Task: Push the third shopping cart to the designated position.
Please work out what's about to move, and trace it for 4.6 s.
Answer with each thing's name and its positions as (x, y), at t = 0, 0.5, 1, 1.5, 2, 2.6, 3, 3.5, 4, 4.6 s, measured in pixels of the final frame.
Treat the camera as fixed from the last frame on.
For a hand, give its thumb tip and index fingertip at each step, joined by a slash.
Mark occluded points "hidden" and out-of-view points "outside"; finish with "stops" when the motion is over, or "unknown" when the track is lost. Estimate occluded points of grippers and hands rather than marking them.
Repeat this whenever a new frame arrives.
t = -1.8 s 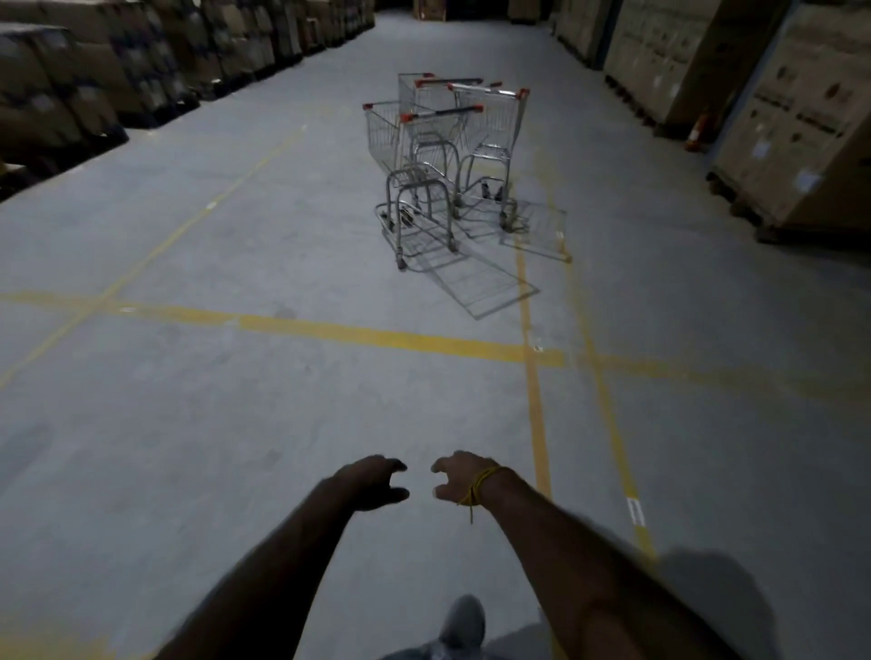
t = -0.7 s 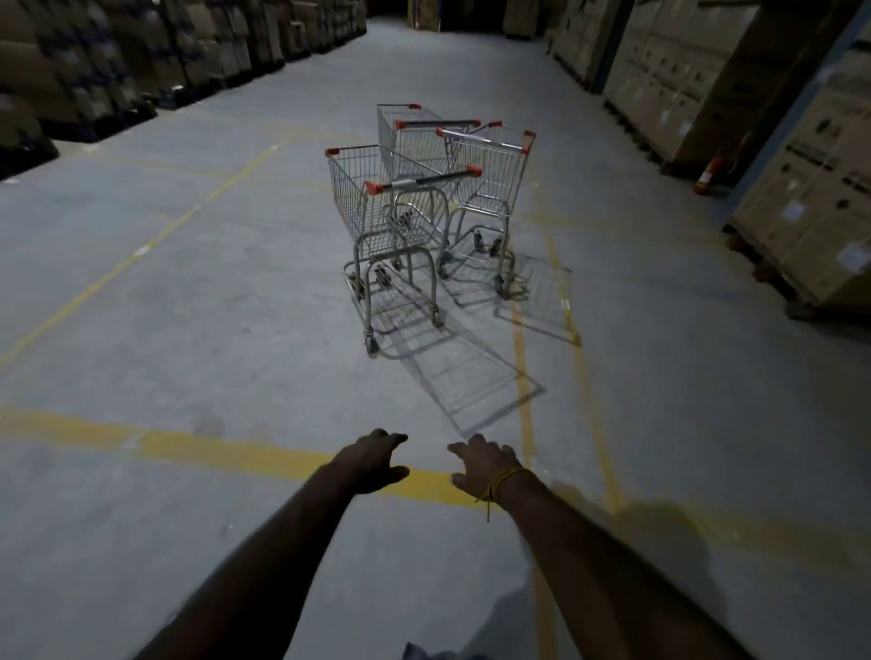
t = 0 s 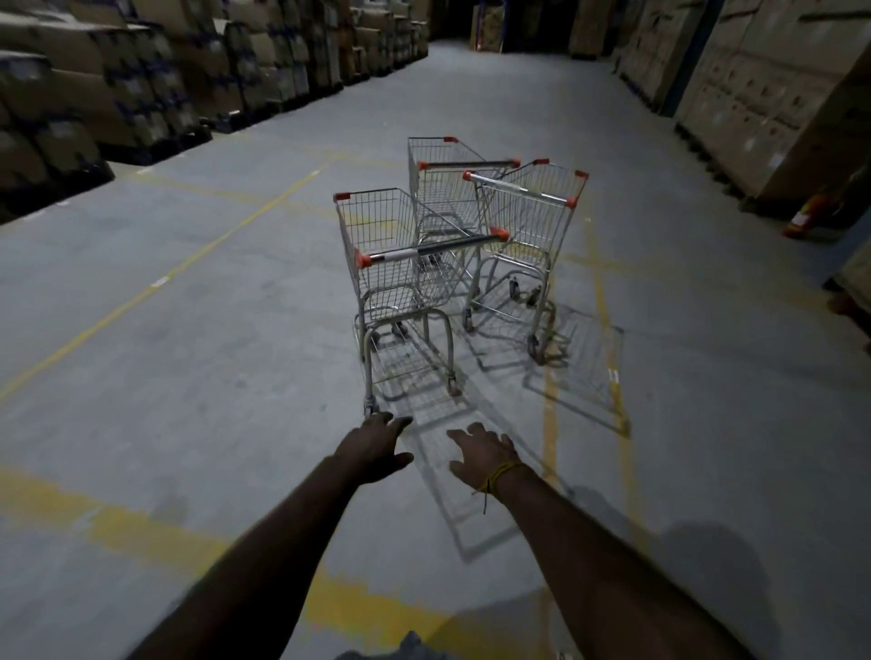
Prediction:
metal shopping cart with one red front corner: (404, 282) (404, 282) (404, 282) (384, 275) (397, 284) (437, 309) (465, 337) (519, 386) (568, 466) (659, 636)
left hand: (410, 455)/(405, 413) (435, 334)/(429, 306) (430, 266)/(419, 239) (424, 269)/(410, 248) (430, 302)/(414, 269) (439, 353)/(428, 311) (458, 408)/(459, 351) (456, 486)/(469, 428) (424, 607)/(470, 542) outside
right hand: (451, 464)/(452, 430) (473, 347)/(472, 328) (470, 266)/(466, 247) (464, 254)/(458, 238) (468, 271)/(466, 255) (500, 335)/(494, 307) (521, 397)/(521, 356) (541, 501)/(545, 440) outside/(536, 594) outside

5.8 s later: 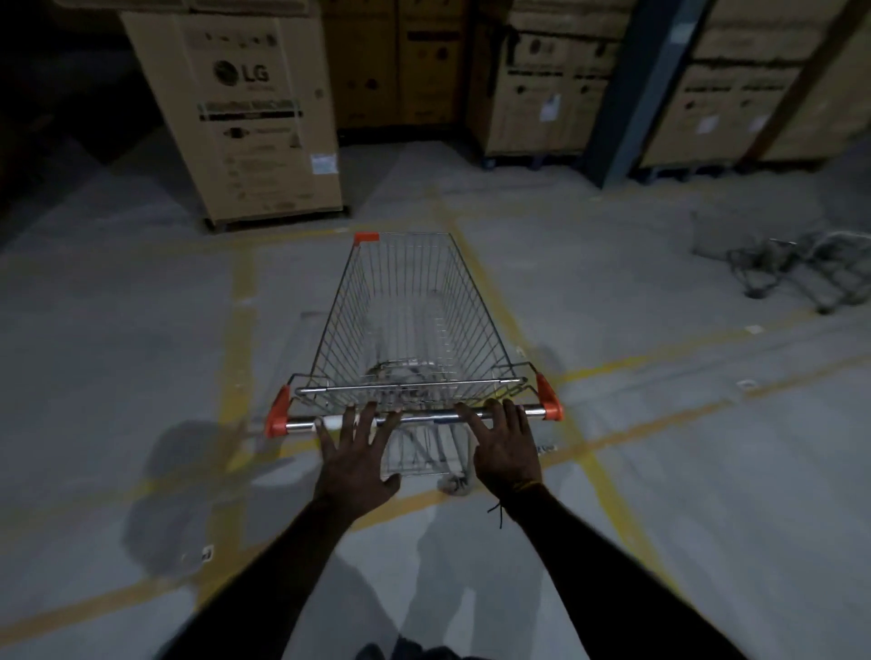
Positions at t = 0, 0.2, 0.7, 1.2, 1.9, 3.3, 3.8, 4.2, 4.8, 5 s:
metal shopping cart with one red front corner: (408, 343) (448, 339) (555, 340) (658, 333) (749, 304) (833, 232) (838, 207) (842, 193) (855, 181) (861, 178)
left hand: (397, 497)/(394, 424) (413, 479)/(421, 409) (492, 451)/(516, 391) (603, 404)/(634, 358) (690, 341)/(722, 308) (824, 256)/(841, 231) (844, 232)/(856, 209) (866, 222)/outside outside outside
right hand: (491, 458)/(466, 411) (512, 465)/(493, 409) (572, 477)/(587, 407) (682, 444)/(713, 376) (758, 369)/(798, 323) outside outside outside outside outside

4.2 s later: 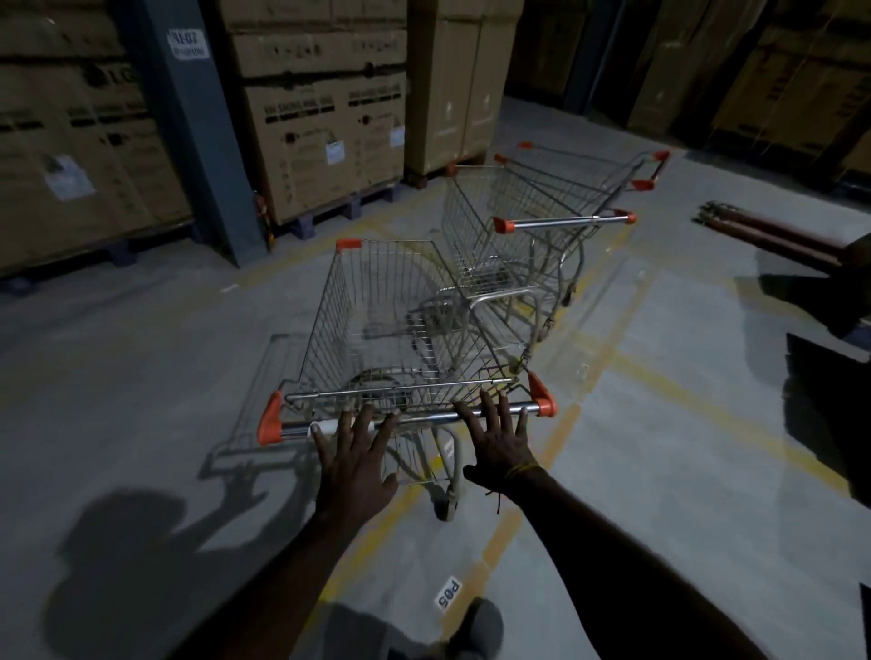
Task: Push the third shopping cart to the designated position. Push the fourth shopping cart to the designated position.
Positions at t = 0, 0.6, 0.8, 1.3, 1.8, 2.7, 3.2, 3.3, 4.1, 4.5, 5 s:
metal shopping cart with one red front corner: (397, 343) (425, 290) (433, 281) (442, 302) (442, 302) hidden hidden hidden hidden hidden hidden
left hand: (392, 499)/(392, 425) (482, 372)/(463, 323) (487, 363)/(472, 322) (452, 397)/(433, 364) outside/(216, 649) unknown
right hand: (464, 469)/(461, 394) (518, 360)/(505, 308) (526, 342)/(511, 296) (477, 389)/(457, 360) (324, 603)/(296, 565) unknown

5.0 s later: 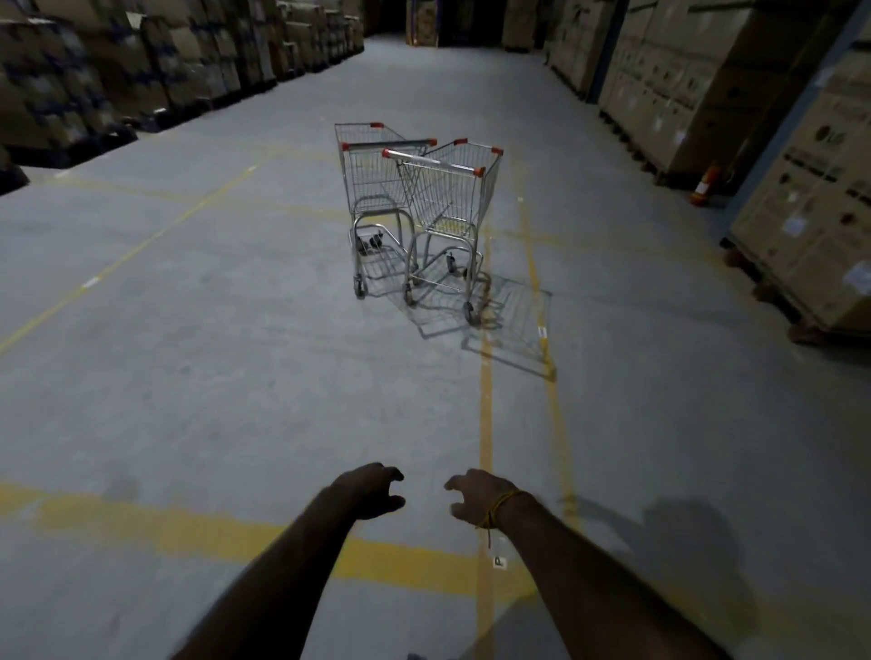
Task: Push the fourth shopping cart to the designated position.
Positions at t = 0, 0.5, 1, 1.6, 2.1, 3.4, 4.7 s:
metal shopping cart with two red front corners: (446, 214) (446, 214) (446, 214) (446, 214) (446, 214) (459, 214) (476, 263)
left hand: (403, 498)/(399, 471) (408, 352)/(404, 340) (415, 268)/(409, 258) (405, 205)/(404, 195) (413, 178)/(413, 162) (394, 187)/(405, 169) (343, 202)/(370, 186)
right hand: (451, 505)/(448, 481) (433, 358)/(433, 346) (435, 274)/(433, 265) (428, 202)/(428, 195) (434, 172)/(435, 158) (424, 193)/(431, 183) (366, 226)/(384, 218)

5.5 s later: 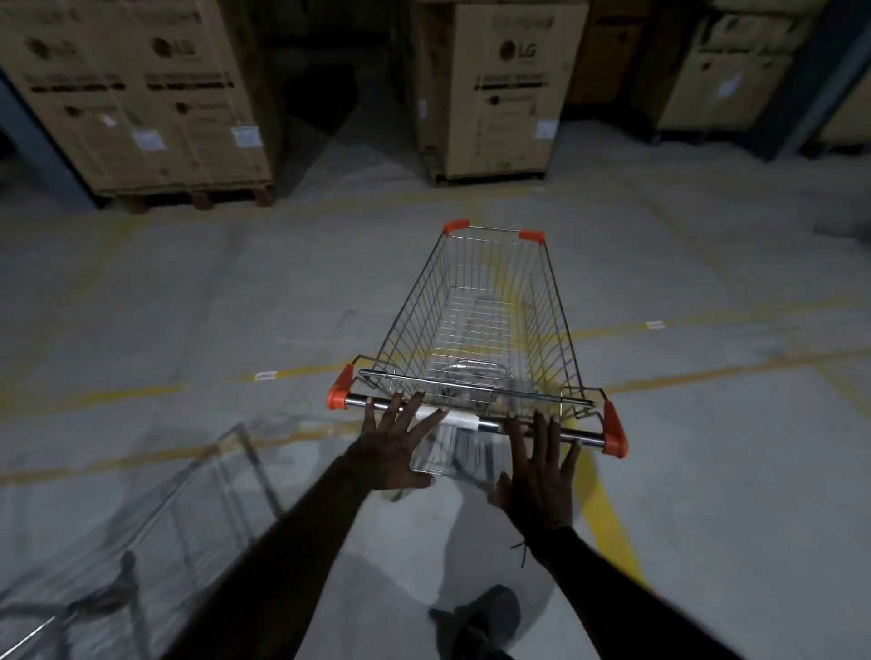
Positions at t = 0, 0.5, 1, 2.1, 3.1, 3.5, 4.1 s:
metal shopping cart with two red front corners: (480, 347) (596, 319) (660, 291) (757, 241) (827, 198) (861, 192) outside
left hand: (434, 482)/(442, 406) (535, 390)/(556, 337) (592, 320)/(619, 277) (708, 198)/(716, 197) (797, 157)/(808, 151) (850, 145)/(857, 140) outside
right hand: (506, 492)/(514, 423) (585, 436)/(608, 372) (638, 363)/(663, 313) (727, 253)/(747, 218) (824, 187)/(845, 154) outside outside

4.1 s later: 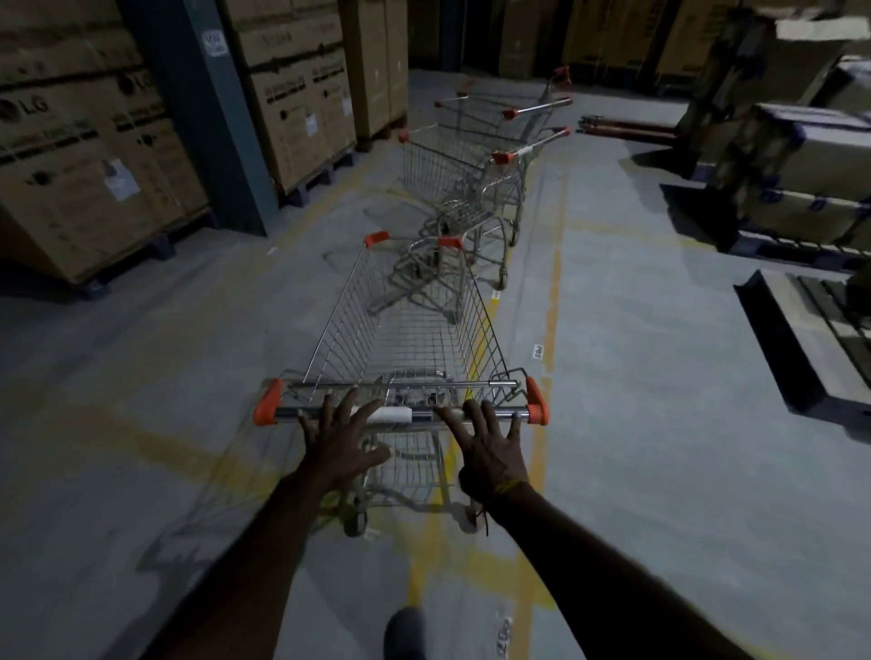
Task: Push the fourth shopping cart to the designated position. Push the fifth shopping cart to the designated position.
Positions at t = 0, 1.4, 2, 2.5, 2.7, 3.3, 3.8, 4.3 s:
metal shopping cart with two red front corners: (411, 350) (396, 245) (392, 233) (388, 232) (394, 237) (394, 237) hidden hidden
left hand: (390, 453)/(380, 400) (464, 236)/(444, 215) (484, 211)/(461, 190) (493, 206)/(473, 185) (495, 211)/(474, 201) (532, 338)/(500, 348) (647, 538)/(631, 593) outside
right hand: (475, 463)/(444, 401) (494, 222)/(474, 195) (502, 191)/(482, 170) (507, 197)/(490, 171) (509, 205)/(489, 188) (523, 309)/(493, 313) (610, 504)/(584, 543) outside

